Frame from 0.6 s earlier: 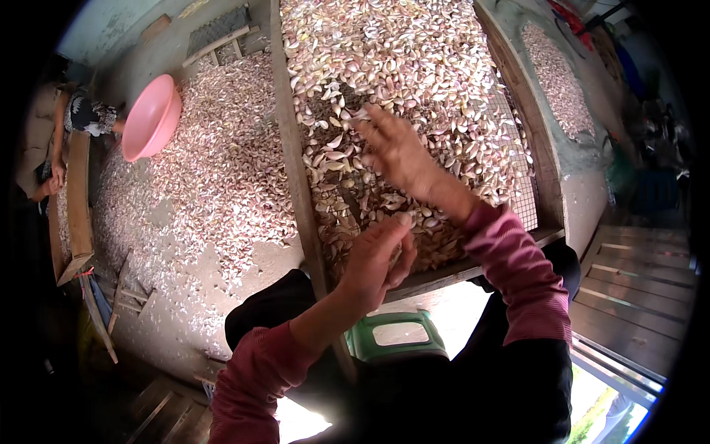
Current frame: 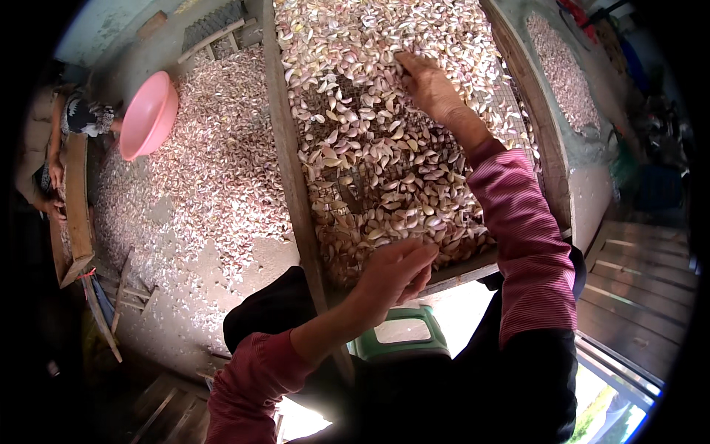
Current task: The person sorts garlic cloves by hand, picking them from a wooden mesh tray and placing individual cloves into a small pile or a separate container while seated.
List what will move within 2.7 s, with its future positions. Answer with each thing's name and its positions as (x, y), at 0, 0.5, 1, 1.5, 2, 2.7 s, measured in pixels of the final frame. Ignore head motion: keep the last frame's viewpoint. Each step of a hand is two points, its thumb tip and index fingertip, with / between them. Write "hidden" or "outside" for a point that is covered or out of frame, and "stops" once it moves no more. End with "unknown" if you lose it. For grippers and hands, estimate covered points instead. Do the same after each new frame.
pale garlic clove: hidden hidden hidden (370, 132) (399, 152) (407, 225)
left hand: (432, 247)/(424, 273) (433, 249)/(427, 270) (433, 252)/(427, 271) (430, 251)/(426, 269) (416, 234)/(420, 250) (403, 227)/(406, 234)
right hand: (406, 73)/(393, 57) (396, 160)/(374, 156) (371, 138)/(365, 130) (378, 128)/(373, 123) (402, 151)/(399, 149) (407, 144)/(403, 140)

